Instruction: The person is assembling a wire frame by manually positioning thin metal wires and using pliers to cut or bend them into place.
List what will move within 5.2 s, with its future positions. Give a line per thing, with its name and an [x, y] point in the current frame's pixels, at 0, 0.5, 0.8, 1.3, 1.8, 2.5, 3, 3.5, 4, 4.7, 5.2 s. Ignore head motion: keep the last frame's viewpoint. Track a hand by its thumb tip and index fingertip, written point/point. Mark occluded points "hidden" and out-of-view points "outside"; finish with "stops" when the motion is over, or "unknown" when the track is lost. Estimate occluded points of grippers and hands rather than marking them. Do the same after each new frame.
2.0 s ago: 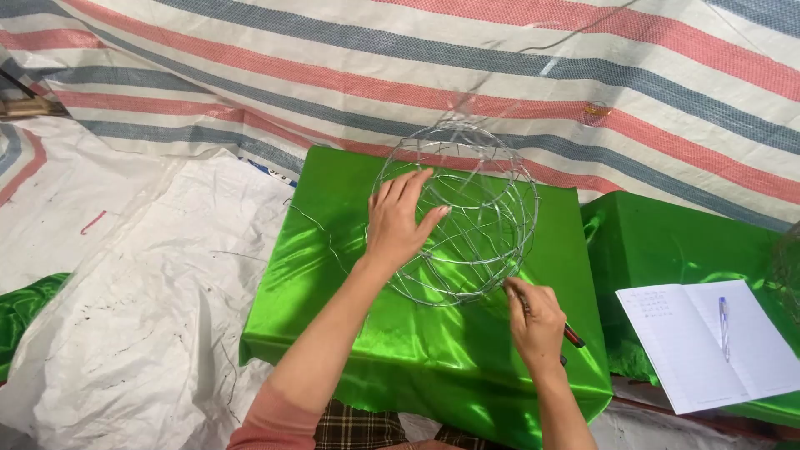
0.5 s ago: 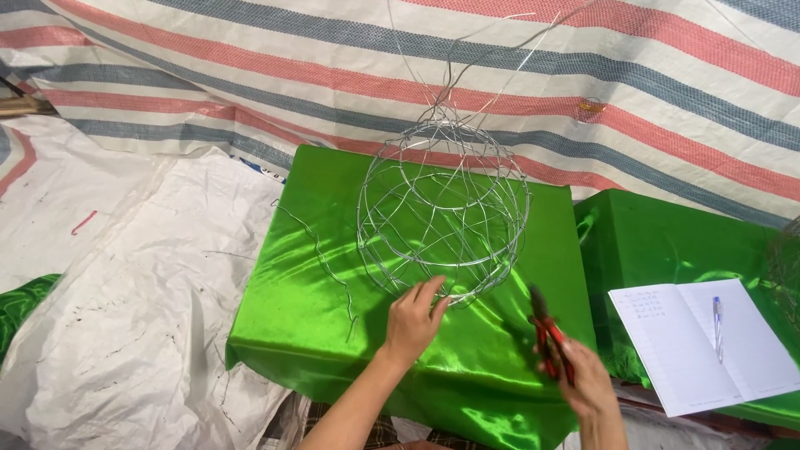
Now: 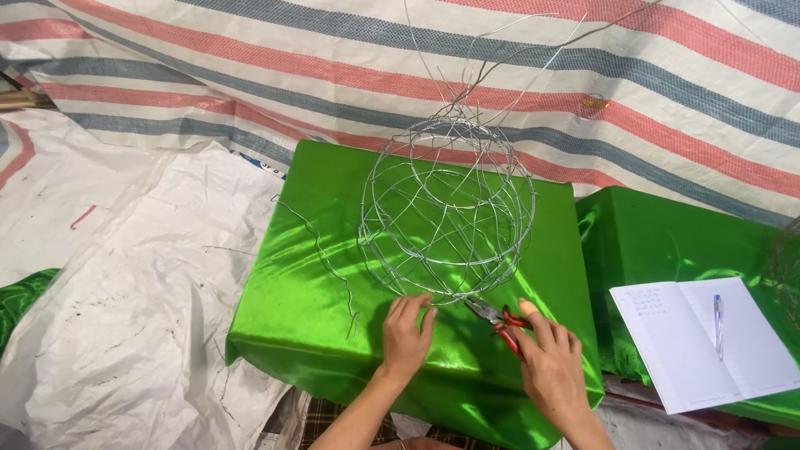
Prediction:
red and black pliers: [502, 324] [471, 333] [469, 331] [461, 331] [468, 329] [457, 354] [445, 351] [451, 344] [448, 348] stops
left hand: [435, 311]/[432, 297] [434, 311]/[432, 293] [431, 289]/[437, 280] [440, 286]/[443, 289] [444, 284]/[449, 289] [496, 278]/[482, 228] [476, 276]/[482, 230] stops
right hand: [536, 350]/[512, 325] [475, 373]/[467, 341] [471, 365]/[469, 334] [459, 372]/[462, 362] [459, 375]/[458, 355] [460, 410]/[440, 356] [454, 402]/[429, 349] [463, 382]/[444, 342] [458, 396]/[437, 348] [451, 391]/[435, 342] [452, 403]/[445, 363]

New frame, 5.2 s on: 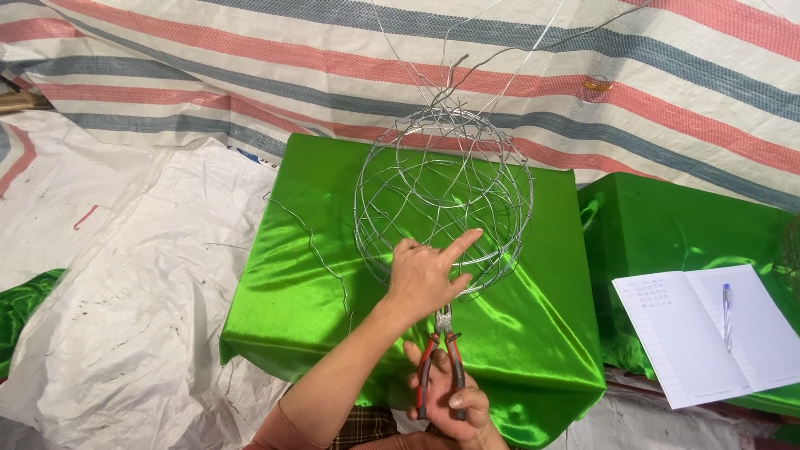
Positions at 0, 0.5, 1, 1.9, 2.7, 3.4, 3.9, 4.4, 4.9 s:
red and black pliers: [441, 349] [441, 349] [439, 346] [430, 344] [493, 308] [490, 300] [487, 289] [500, 342] [467, 366]
left hand: [471, 276]/[477, 226] [468, 274]/[477, 225] [468, 273]/[478, 225] [451, 264]/[470, 220] [456, 275]/[477, 228] [454, 272]/[480, 228] [460, 282]/[479, 236] [462, 255]/[481, 212] [464, 280]/[481, 242]
right hand: [447, 404]/[440, 363] [453, 404]/[443, 366] [442, 392]/[439, 358] [419, 371]/[420, 351] [505, 322]/[487, 295] [503, 314]/[478, 287] [495, 296]/[493, 289] [511, 387]/[492, 328] [465, 417]/[447, 367]

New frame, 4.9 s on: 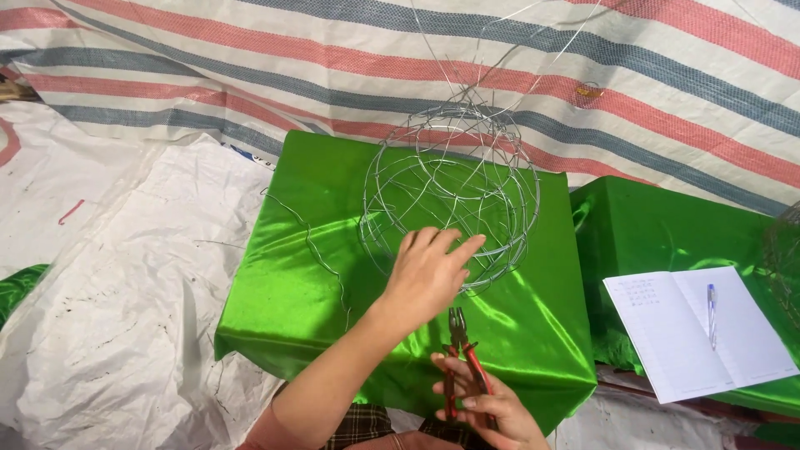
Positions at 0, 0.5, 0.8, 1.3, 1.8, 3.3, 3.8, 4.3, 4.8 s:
round silver wire frame: [450, 199] [448, 202] [448, 202] [453, 202] [452, 199] [428, 196] stops
red and black pliers: [464, 359] [474, 343] [474, 333] [486, 322] [489, 320] [553, 234] [568, 245] [494, 272] [501, 270]
left hand: [462, 273]/[479, 236] [412, 324]/[416, 307] [388, 274]/[386, 255] [367, 242]/[360, 221] [449, 175]/[437, 123] [422, 158]/[395, 89] [367, 274]/[360, 257] [372, 242]/[351, 214] [450, 185]/[429, 113]
right hand: [462, 408]/[443, 360] [462, 392]/[451, 349] [465, 385]/[453, 340] [473, 374]/[465, 321] [475, 367]/[463, 325] [541, 267]/[551, 242] [540, 273]/[557, 241] [476, 283]/[479, 266] [476, 294]/[482, 262]

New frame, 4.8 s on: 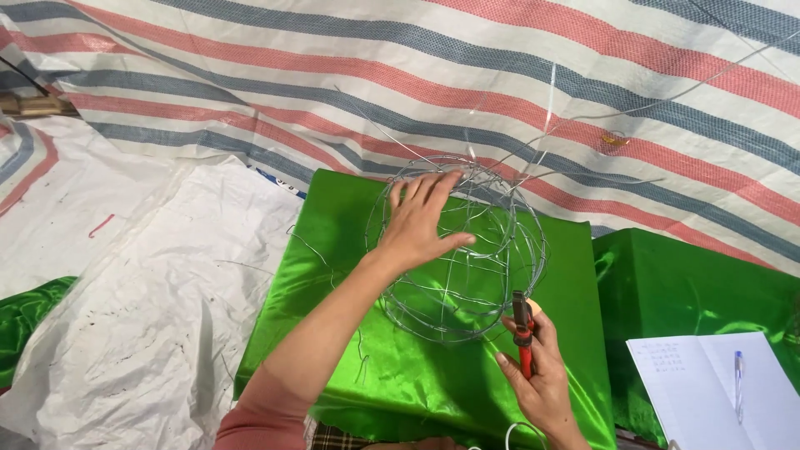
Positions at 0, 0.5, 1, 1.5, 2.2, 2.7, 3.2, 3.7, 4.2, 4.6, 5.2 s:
round silver wire frame: [456, 247] [447, 231] [448, 231] [446, 231] [448, 232] [449, 233] [450, 238] [448, 238] stops
red and black pliers: [524, 334] [481, 346] [439, 331] [443, 324] [443, 324] [449, 325] [452, 346] [449, 364] [565, 317] [546, 314] [558, 334]
left hand: [476, 243]/[458, 172] [477, 199]/[449, 165] [398, 267]/[395, 247] [413, 279]/[429, 275] [417, 279]/[431, 274] [422, 280]/[433, 288] [435, 285]/[444, 283] [435, 282]/[444, 274] [373, 284]/[368, 267] [389, 298]/[367, 268] [412, 306]/[365, 257]
right hand: [498, 357]/[504, 324] [482, 406]/[450, 350] [447, 392]/[419, 345] [458, 377]/[448, 355] [460, 374]/[448, 351] [467, 366]/[454, 348] [467, 398]/[434, 356] [453, 419]/[420, 368] [560, 356]/[552, 323] [536, 337]/[541, 317] [460, 325]/[461, 312]

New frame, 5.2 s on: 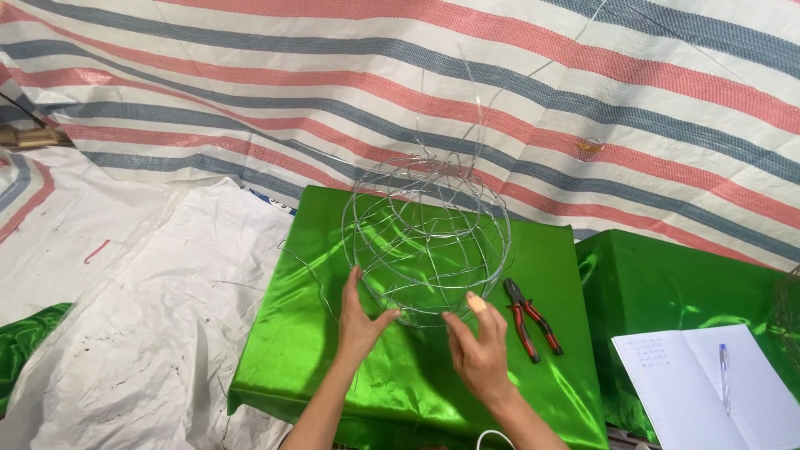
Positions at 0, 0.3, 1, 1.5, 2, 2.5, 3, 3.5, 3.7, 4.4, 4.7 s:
round silver wire frame: [428, 241] [433, 238] [443, 229] [456, 228] [460, 217] [459, 219] [464, 235] [465, 236] [463, 236] [446, 240] [439, 244]
left hand: [400, 311]/[353, 266] [413, 317]/[369, 262] [427, 305]/[404, 262] [403, 300]/[383, 266] [413, 305]/[398, 277] [437, 314]/[410, 277] [404, 296]/[393, 270] [396, 282]/[371, 252] [407, 282]/[379, 252] [400, 273]/[361, 249] [390, 268]/[347, 245]
right hand: [447, 327]/[448, 314] [408, 314]/[410, 297] [427, 288]/[431, 297] [450, 289]/[452, 291] [459, 269]/[464, 275] [456, 271]/[460, 275] [479, 304]/[472, 289] [544, 288]/[571, 271] [544, 275]/[559, 267] [496, 294]/[497, 283] [485, 311]/[496, 292]

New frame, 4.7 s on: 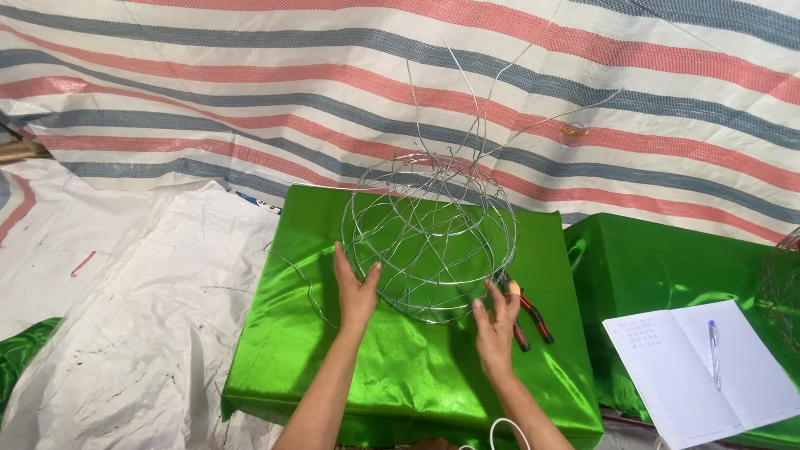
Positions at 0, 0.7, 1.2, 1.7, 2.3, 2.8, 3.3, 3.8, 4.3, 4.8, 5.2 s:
red and black pliers: [521, 309] [521, 309] [521, 309] [521, 309] [521, 309] [521, 309] [520, 304] [560, 337] [488, 362] [488, 348] [475, 361]
thin wavy wire piece: [312, 301] [312, 301] [312, 301] [312, 301] [312, 301] [307, 305] [370, 339] [367, 343] [367, 372] [359, 362] [367, 369]
left hand: [379, 265]/[335, 244] [431, 286]/[431, 259] [443, 287]/[432, 285] [433, 281]/[434, 268] [311, 288]/[283, 274] [302, 300]/[298, 288] [361, 348]/[373, 345] [376, 357]/[379, 375] [408, 367]/[413, 368] [403, 359]/[404, 356] [416, 368]/[416, 367]
right hand: [476, 303]/[487, 283] [512, 262]/[510, 248] [460, 217]/[468, 214] [466, 213]/[488, 171] [535, 261]/[562, 246] [530, 295]/[540, 278] [511, 325]/[524, 327] [540, 380]/[547, 374] [484, 416]/[461, 386] [482, 395]/[464, 359] [474, 404]/[457, 376]

